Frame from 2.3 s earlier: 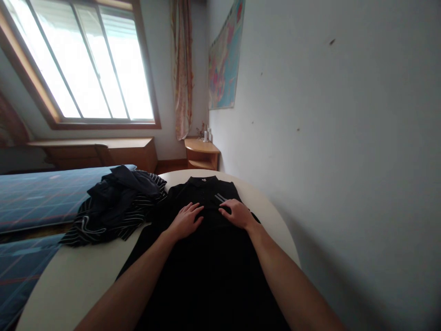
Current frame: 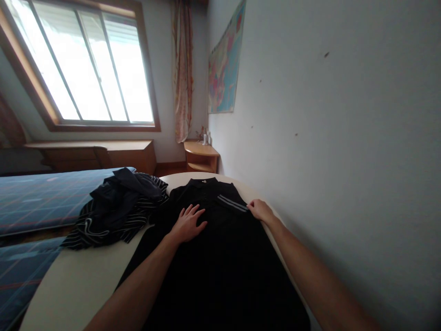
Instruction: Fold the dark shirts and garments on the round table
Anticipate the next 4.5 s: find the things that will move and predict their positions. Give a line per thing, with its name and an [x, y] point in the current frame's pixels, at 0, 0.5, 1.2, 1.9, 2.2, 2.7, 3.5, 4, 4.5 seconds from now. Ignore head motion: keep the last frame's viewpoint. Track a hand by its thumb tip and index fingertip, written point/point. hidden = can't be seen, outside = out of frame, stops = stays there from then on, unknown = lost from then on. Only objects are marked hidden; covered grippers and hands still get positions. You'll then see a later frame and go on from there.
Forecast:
black collared short-sleeved shirt: [209, 246] [210, 245] [204, 245] [206, 244] [207, 243] [207, 239] [207, 234] [207, 240] [208, 238]
right hand: [248, 206]/[249, 209] [244, 202]/[245, 199] [212, 215]/[212, 210] [212, 219]/[215, 209] [221, 222]/[220, 208] [217, 221]/[221, 207] [218, 212]/[220, 200] [215, 224]/[213, 213] [228, 217]/[226, 209]

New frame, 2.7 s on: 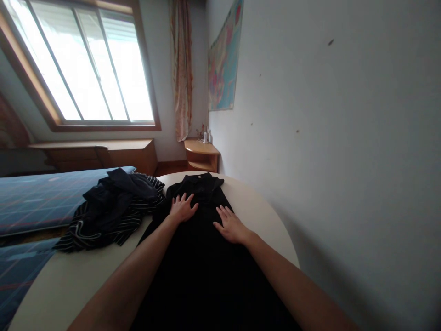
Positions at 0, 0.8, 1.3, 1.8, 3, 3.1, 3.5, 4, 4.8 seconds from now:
black collared short-sleeved shirt: [203, 241] [203, 235] [202, 243] [204, 241] [197, 241] [197, 241] [196, 244] [195, 244] [194, 247]
left hand: [198, 205]/[193, 194] [198, 205]/[198, 196] [199, 229]/[196, 214] [197, 230]/[198, 216] [210, 265]/[223, 252] [218, 281]/[228, 269] [224, 312]/[245, 306] outside outside/[254, 306]
right hand: [213, 223]/[218, 208] [214, 214]/[217, 201] [210, 226]/[209, 214] [225, 219]/[223, 210] [220, 228]/[218, 225] [221, 228]/[219, 223] [222, 227]/[219, 222] [235, 219]/[230, 216] [225, 219]/[224, 217]

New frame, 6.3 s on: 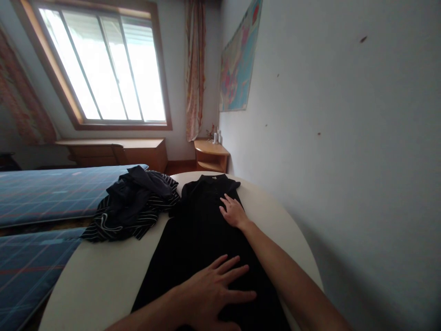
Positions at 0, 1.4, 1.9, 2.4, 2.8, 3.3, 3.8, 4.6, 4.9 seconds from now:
black collared short-sleeved shirt: [205, 242] [212, 236] [211, 233] [210, 229] [210, 230] [210, 230] [211, 232] [226, 234] [227, 234]
left hand: outside/[260, 296] [228, 223]/[230, 209] [227, 222]/[229, 207] [225, 221]/[227, 207] [226, 222]/[230, 207] [225, 222]/[228, 208] [226, 223]/[227, 208] [242, 214]/[239, 201] [238, 209]/[237, 199]
right hand: [220, 207]/[221, 198] [249, 192]/[245, 186] [242, 175]/[240, 176] [228, 176]/[227, 178] [236, 181]/[233, 182] [233, 180]/[231, 179] [224, 187]/[226, 184] [234, 195]/[236, 191] [240, 191]/[238, 189]

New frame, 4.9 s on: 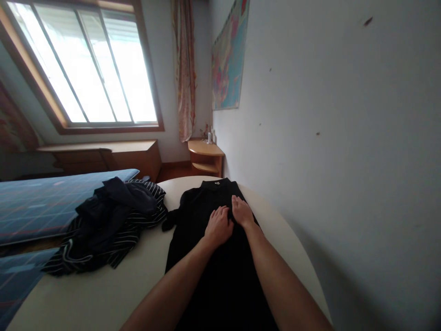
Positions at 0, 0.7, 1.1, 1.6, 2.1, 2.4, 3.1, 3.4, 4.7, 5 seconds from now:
black collared short-sleeved shirt: [219, 250] [227, 254] [227, 254] [227, 255] [227, 254] [226, 254] [228, 257] [228, 258] [226, 241] [226, 240]
left hand: [230, 221]/[229, 209] [181, 207]/[177, 199] [191, 202]/[193, 198] [201, 224]/[197, 216] [176, 202]/[178, 201] [176, 205]/[175, 197] [176, 213]/[178, 198] [174, 212]/[180, 195] [178, 215]/[181, 199] [178, 215]/[181, 199]
right hand: [233, 199]/[231, 196] [244, 205]/[244, 200] [244, 204]/[244, 200] [244, 204]/[243, 200] [244, 204]/[243, 201] [244, 204]/[242, 201] [209, 242]/[205, 226] outside/[162, 295] [207, 186]/[207, 189] [204, 186]/[202, 187]

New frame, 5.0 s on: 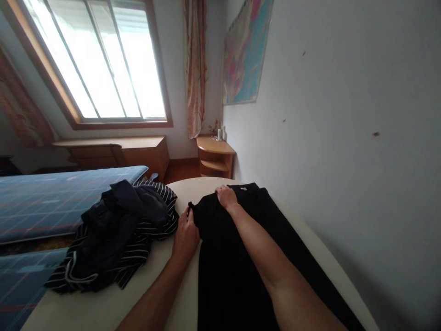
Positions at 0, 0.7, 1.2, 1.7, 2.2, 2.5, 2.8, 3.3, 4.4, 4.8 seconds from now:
left hand: [191, 226]/[194, 207] [191, 226]/[192, 206] [191, 224]/[190, 204] [208, 227]/[220, 214] [202, 240]/[211, 228] [203, 240]/[210, 239] [202, 241]/[210, 240] [205, 236]/[206, 238] [207, 233]/[204, 236] [212, 236]/[212, 230]
right hand: [219, 191]/[216, 192] [229, 188]/[226, 190] [214, 198]/[217, 193] [216, 189]/[213, 199] [230, 214]/[228, 206] [229, 213]/[228, 204] [217, 199]/[217, 192] [212, 198]/[208, 194] [202, 210]/[212, 200] [211, 214]/[207, 209]

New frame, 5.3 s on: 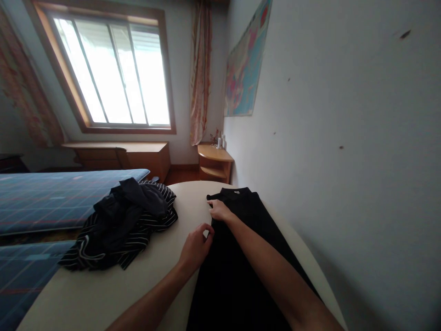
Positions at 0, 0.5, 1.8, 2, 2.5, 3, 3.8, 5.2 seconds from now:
black collared short-sleeved shirt: [241, 255] [252, 256] [233, 256] [232, 260] [234, 265] [236, 267] [235, 267] [230, 265]
left hand: [210, 234]/[213, 235] [240, 241]/[245, 225] [205, 265]/[206, 257] [193, 288]/[199, 266] [204, 311]/[215, 297] outside/[228, 315] outside/[246, 322] [167, 328]/[180, 317]
right hand: [212, 210]/[205, 202] [234, 203]/[230, 193] [232, 221]/[228, 214] [231, 224]/[225, 216] [235, 216]/[229, 214] [237, 216]/[229, 212] [238, 217]/[228, 214] [223, 214]/[228, 204]

